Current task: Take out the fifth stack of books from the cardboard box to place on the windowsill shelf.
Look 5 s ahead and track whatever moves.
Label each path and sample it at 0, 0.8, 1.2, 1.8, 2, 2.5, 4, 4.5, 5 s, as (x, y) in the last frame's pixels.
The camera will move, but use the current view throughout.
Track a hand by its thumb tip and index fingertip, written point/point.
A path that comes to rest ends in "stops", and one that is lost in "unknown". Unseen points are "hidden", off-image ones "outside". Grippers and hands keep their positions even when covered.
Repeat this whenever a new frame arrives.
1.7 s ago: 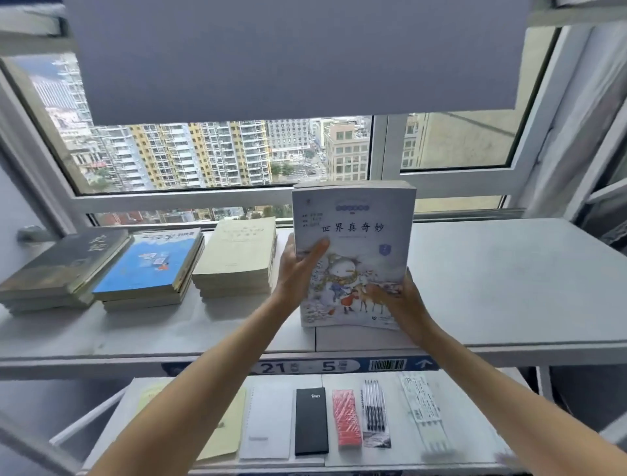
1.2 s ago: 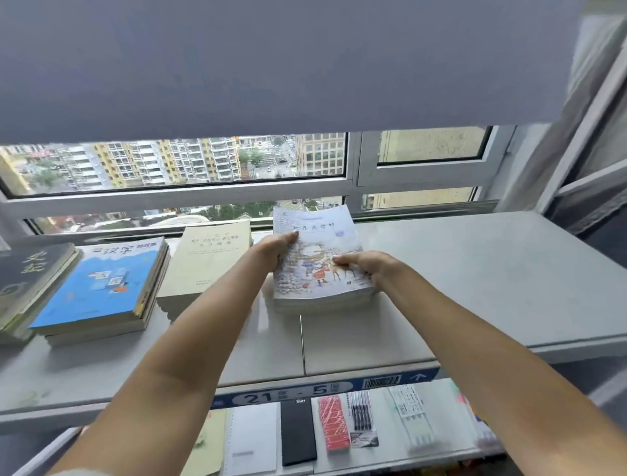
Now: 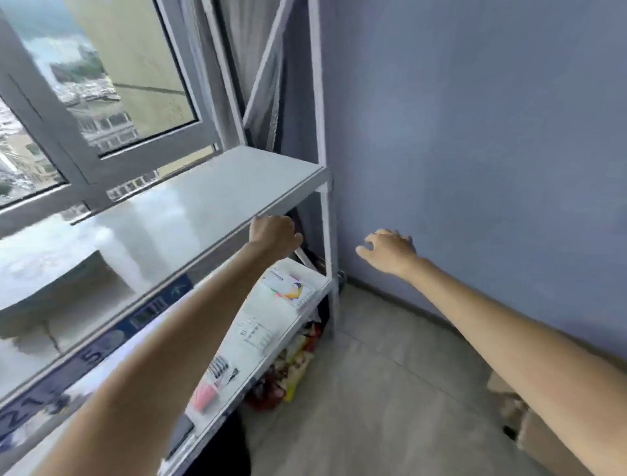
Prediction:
stack of white and green Literature of Classic books: hidden outside outside outside outside outside outside (485, 238) (272, 227)
left hand: (296, 233)/(287, 238) outside outside outside/(614, 437) outside/(613, 434) outside/(615, 436) (621, 301)/(617, 308) (463, 234)/(454, 239) (243, 236)/(236, 231)
right hand: (359, 246)/(367, 240) outside outside outside outside outside outside (520, 241)/(516, 238) (306, 228)/(306, 218)

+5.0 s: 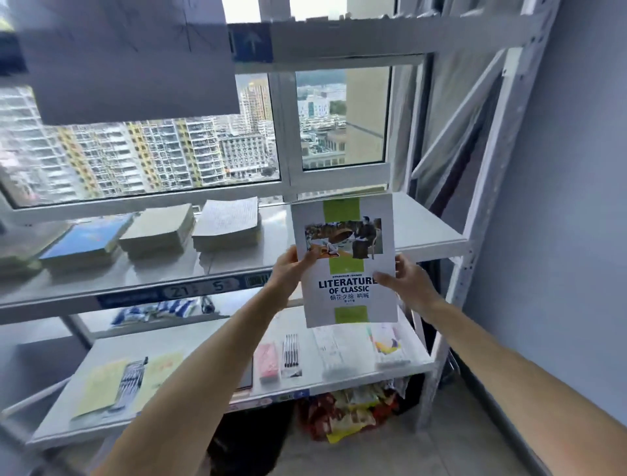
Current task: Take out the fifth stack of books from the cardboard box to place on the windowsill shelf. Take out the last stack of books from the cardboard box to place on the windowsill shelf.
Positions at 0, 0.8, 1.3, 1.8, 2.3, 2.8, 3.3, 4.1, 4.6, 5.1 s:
stack of white and green Literature of Classic books: (345, 260) (307, 198) (300, 206) (299, 217) stops
left hand: (316, 255)/(317, 250) (290, 191)/(285, 186) (288, 199)/(280, 204) (306, 194)/(297, 190) (446, 285)/(445, 280) outside outside outside outside outside
right hand: (371, 275)/(380, 268) (321, 221)/(332, 212) (312, 214)/(320, 218) (321, 206)/(337, 208) (510, 327)/(534, 329) outside unknown

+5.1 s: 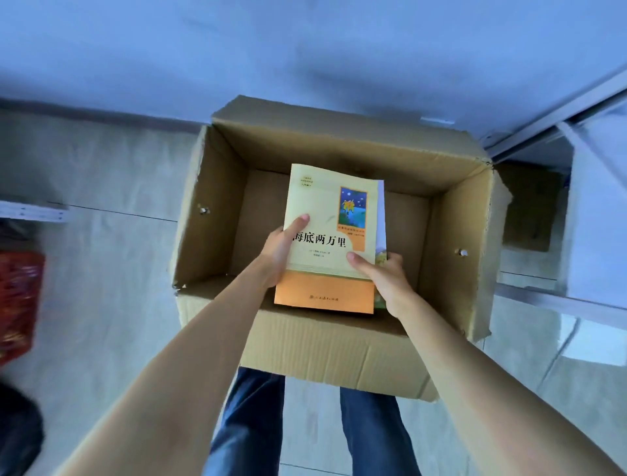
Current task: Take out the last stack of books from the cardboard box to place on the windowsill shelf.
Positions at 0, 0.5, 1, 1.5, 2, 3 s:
stack of books with cream and orange cover: (332, 238) outside hidden hidden hidden hidden
left hand: (309, 217)/(309, 231) outside unknown
right hand: (347, 255)/(375, 257) outside unknown

